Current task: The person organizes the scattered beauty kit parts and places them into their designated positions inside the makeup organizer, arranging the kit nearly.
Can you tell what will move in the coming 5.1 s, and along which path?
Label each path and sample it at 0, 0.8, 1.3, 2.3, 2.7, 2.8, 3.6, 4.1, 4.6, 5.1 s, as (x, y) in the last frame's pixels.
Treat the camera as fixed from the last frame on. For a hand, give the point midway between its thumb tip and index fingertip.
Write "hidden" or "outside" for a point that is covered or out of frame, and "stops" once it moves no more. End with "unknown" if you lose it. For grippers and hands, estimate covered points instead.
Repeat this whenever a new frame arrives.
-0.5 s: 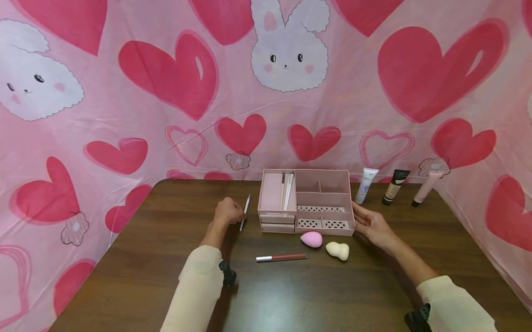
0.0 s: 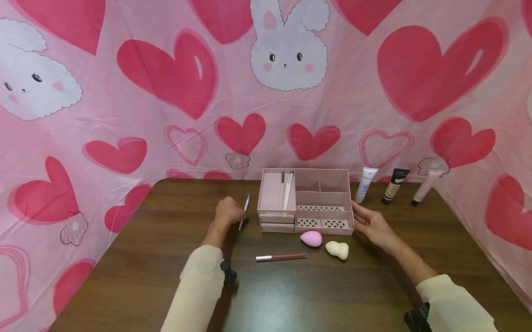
thin white makeup pencil: (244, 212) (246, 210) (246, 206) (255, 189) (257, 186) (260, 185) (270, 183) (273, 186) (277, 190) (279, 192)
left hand: (243, 218) (244, 215) (244, 213) (255, 195) (258, 192) (259, 191) (270, 189) (273, 193) (277, 197) (279, 198)

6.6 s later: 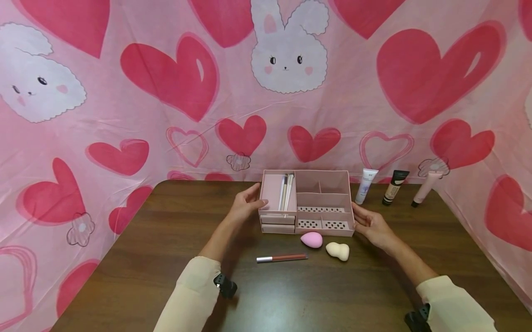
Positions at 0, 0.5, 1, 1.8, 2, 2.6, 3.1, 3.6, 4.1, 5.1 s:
right hand: (352, 215) (353, 215) (353, 215) (352, 215) (352, 214) (331, 225) (297, 251) (278, 262) (280, 263) (280, 258)

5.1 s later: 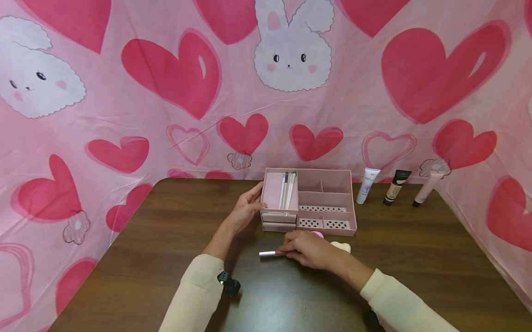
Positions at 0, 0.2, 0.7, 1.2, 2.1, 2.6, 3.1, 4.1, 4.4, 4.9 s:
red-brown pencil with silver cap: (285, 253) (288, 246) (299, 222) (319, 207) (325, 200) (321, 204) (322, 207) stops
right hand: (282, 258) (286, 251) (297, 229) (317, 212) (323, 204) (320, 206) (321, 208) stops

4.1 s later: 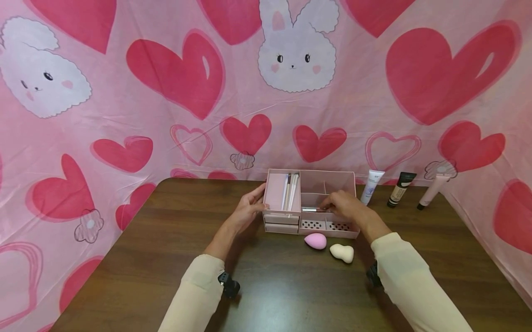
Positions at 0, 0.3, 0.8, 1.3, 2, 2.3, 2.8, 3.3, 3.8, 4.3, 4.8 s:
right hand: (326, 212) (326, 212) (326, 212) (325, 210) (332, 203) (329, 211) (322, 232) (320, 246) stops

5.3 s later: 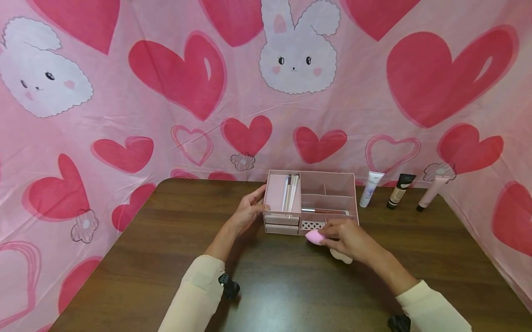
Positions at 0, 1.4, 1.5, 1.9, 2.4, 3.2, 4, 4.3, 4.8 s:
pink teardrop makeup sponge: (317, 237) (313, 223) stops
right hand: (320, 242) (318, 226) (318, 227) (318, 227) (318, 227) (337, 241) (346, 260) stops

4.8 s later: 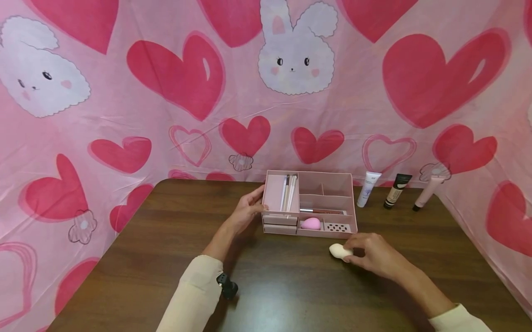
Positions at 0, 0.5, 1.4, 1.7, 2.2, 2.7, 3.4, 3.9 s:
cream gourd-shaped makeup sponge: (341, 252) (339, 232) (336, 223) stops
right hand: (346, 258) (344, 236) (340, 227) (340, 228) (340, 228) (339, 229) (354, 207) (413, 172)

